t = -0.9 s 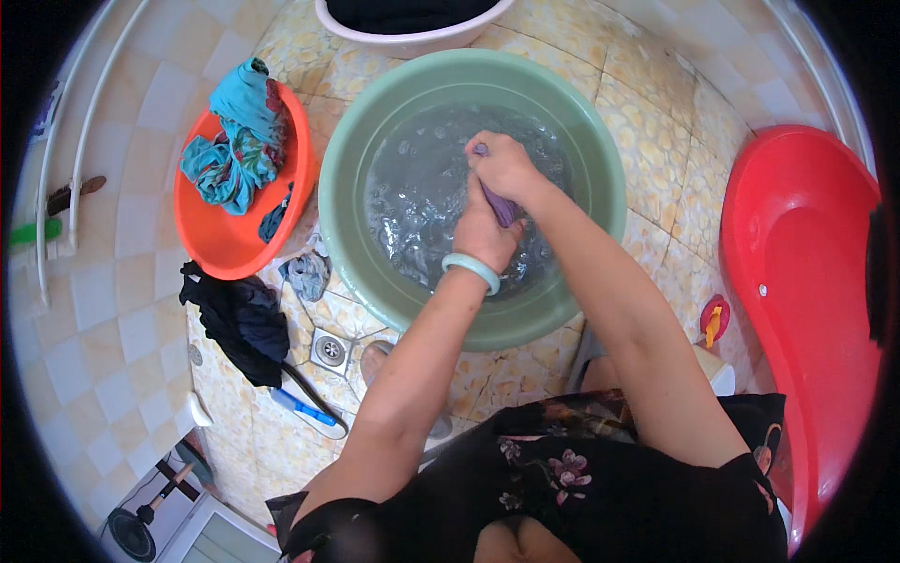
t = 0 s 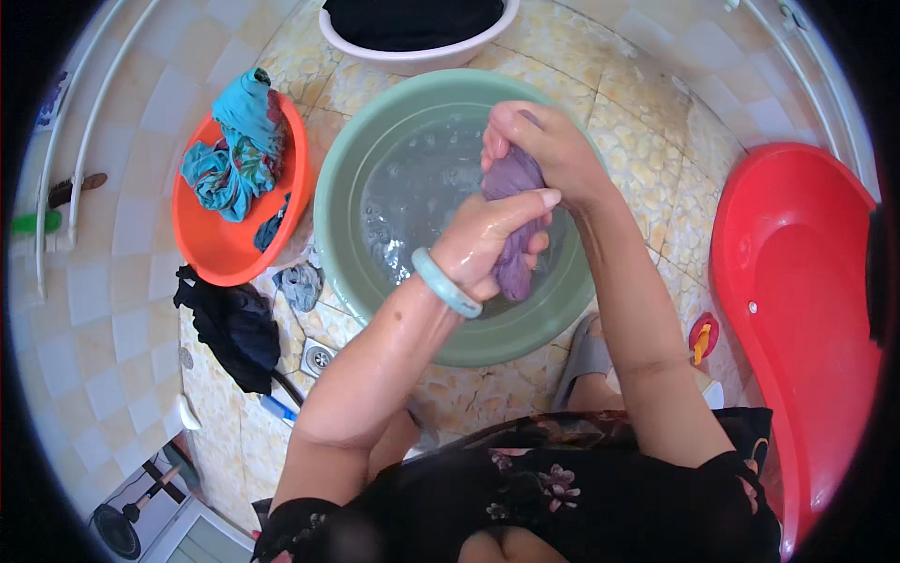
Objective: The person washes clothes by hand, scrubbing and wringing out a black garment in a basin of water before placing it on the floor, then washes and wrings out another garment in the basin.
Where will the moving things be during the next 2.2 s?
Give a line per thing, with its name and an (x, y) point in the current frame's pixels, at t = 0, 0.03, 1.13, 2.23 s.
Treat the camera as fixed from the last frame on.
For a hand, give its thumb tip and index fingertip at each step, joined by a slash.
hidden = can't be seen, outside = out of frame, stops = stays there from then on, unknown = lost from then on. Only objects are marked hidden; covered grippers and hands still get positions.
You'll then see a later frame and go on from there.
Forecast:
purple garment: (515, 197) (512, 194) (342, 256) (207, 332)
left hand: (541, 184)/(544, 191) (549, 187)/(545, 196) (356, 272)/(347, 245) (236, 336)/(207, 319)
right hand: (501, 106)/(496, 146) (491, 103)/(493, 144) (428, 177)/(428, 170) (472, 233)/(470, 237)

